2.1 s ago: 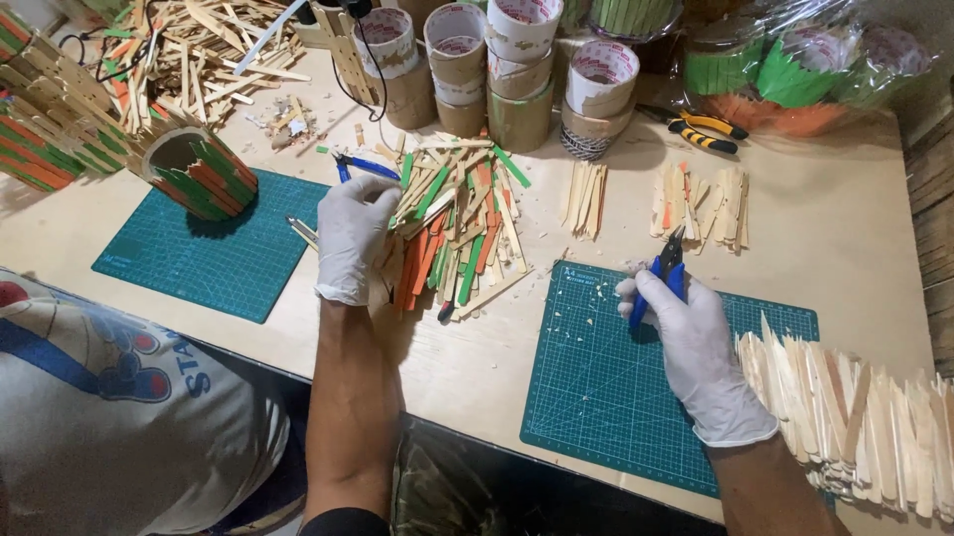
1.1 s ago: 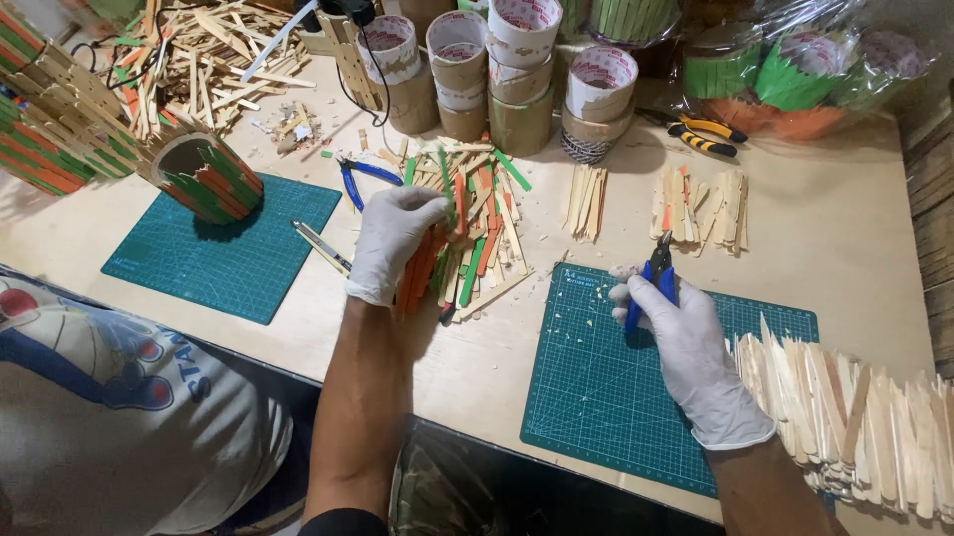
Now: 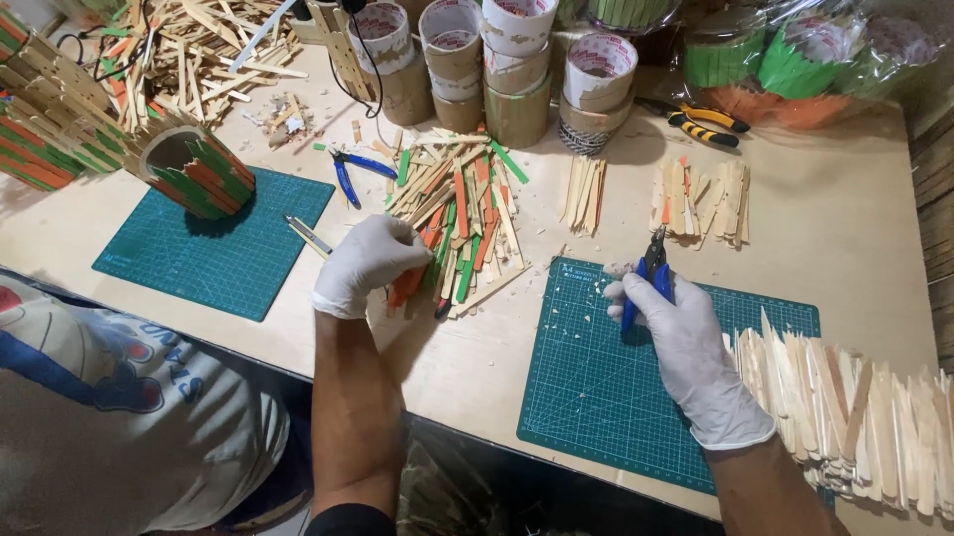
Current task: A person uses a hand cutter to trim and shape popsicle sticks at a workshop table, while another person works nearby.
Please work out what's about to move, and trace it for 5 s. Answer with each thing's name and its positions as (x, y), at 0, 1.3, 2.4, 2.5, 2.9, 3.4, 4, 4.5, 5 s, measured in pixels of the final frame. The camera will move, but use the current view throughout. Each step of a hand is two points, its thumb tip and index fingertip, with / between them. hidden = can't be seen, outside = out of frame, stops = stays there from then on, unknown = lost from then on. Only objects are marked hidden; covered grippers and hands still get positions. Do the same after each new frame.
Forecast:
blue-handled hand cutter: (651, 272) (651, 274) (664, 285) (649, 292) (649, 283) (649, 281) (630, 290) stops
pair of orange-faced popsicle sticks: (413, 268) (412, 265) (546, 262) (567, 262) (593, 259) (579, 276) (586, 298) (429, 199) (460, 216)
left hand: (426, 257)/(419, 259) (433, 227)/(423, 215) (556, 287)/(542, 276) (575, 287)/(556, 279) (584, 287)/(585, 277) (592, 297)/(580, 289) (603, 319)/(593, 313) (446, 220)/(437, 203) (438, 241)/(422, 250)
right hand: (626, 274)/(620, 281) (623, 279)/(617, 284) (610, 295)/(619, 290) (603, 302)/(612, 290) (607, 300)/(615, 291) (615, 290)/(620, 290) (589, 306)/(595, 299) (610, 286)/(607, 289) (606, 291)/(601, 293)

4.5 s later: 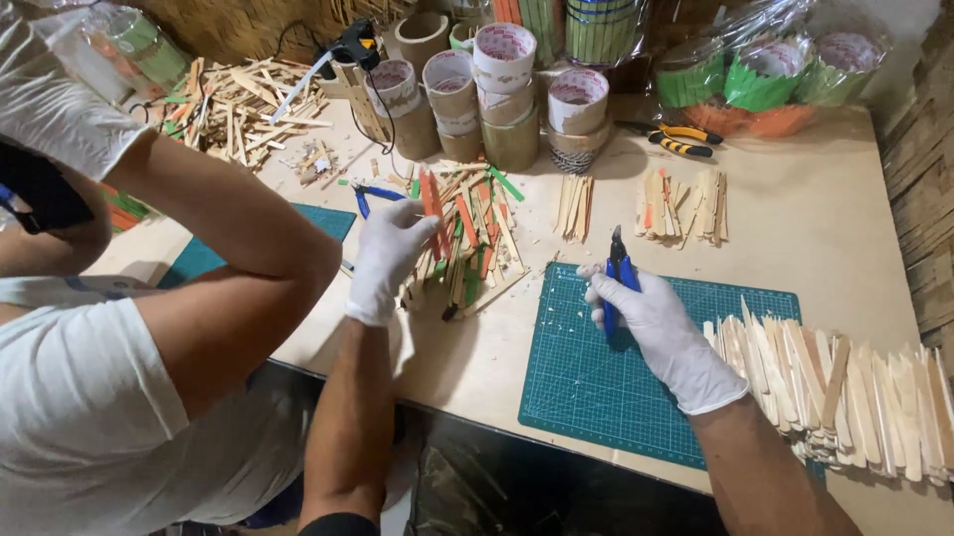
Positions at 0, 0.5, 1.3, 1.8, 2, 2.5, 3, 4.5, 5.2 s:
blue-handled hand cutter: (617, 271) (615, 275) (599, 279) (602, 281) (608, 278) (608, 267) (612, 269) stops
pair of orange-faced popsicle sticks: (432, 211) (460, 227) stops
left hand: (447, 229)/(440, 215) (443, 250)/(430, 260) (392, 289)/(382, 308) (372, 183)/(373, 186) (370, 167)/(367, 171) (409, 211)/(409, 204) (411, 217)/(417, 223) (472, 202)/(472, 193) (427, 193)/(427, 183)
right hand: (591, 273)/(590, 277) (587, 278)/(585, 282) (579, 286)/(566, 287) (576, 284)/(572, 285) (585, 280)/(581, 281) stops

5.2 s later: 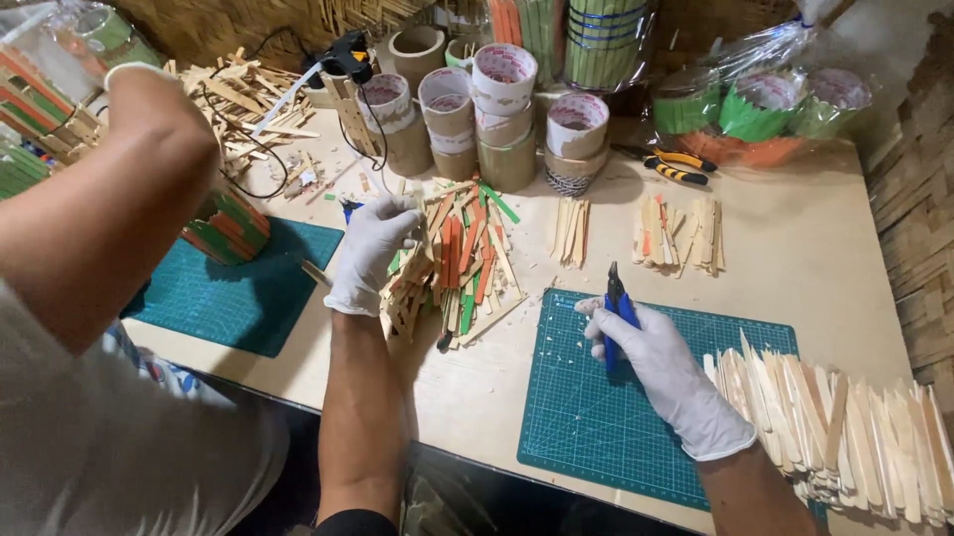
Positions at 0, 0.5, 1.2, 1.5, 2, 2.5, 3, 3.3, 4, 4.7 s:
blue-handled hand cutter: (617, 305) (606, 307) (611, 307) (610, 305) (611, 305) (606, 304) (606, 303) (616, 305) (762, 281) (747, 280)
green popsicle stick: hidden hidden hidden hidden hidden (412, 206) (401, 192) (427, 187) (673, 266) (641, 266)
left hand: (420, 219)/(419, 209) (408, 224)/(400, 222) (417, 231)/(420, 229) (436, 228)/(427, 227) (435, 224)/(427, 225) (414, 218)/(410, 219) (399, 198)/(402, 199) (425, 193)/(425, 184) (638, 276)/(655, 262) (644, 276)/(652, 264)
right hand: (589, 311)/(580, 318) (583, 315)/(576, 317) (587, 313)/(578, 315) (587, 312)/(579, 312) (587, 311)/(577, 318) (585, 311)/(576, 317) (597, 315)/(571, 315) (614, 300)/(577, 297) (712, 260)/(710, 273) (701, 260)/(704, 270)

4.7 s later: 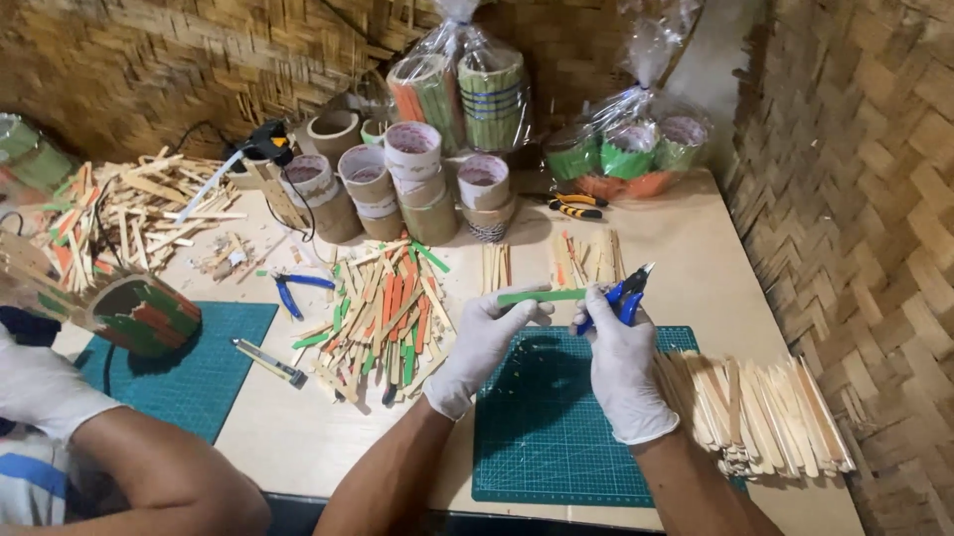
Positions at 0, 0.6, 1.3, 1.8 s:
blue-handled hand cutter: (626, 296) (626, 293) (596, 293) (557, 308)
green popsicle stick: (541, 296) (546, 301) (519, 289) (513, 281)
left hand: (543, 304)/(549, 294) (501, 303)/(518, 278) (506, 302)/(530, 288) (501, 292)/(516, 292)
right hand: (588, 285)/(592, 293) (587, 283)/(595, 288) (571, 294)/(565, 302) (543, 314)/(536, 300)

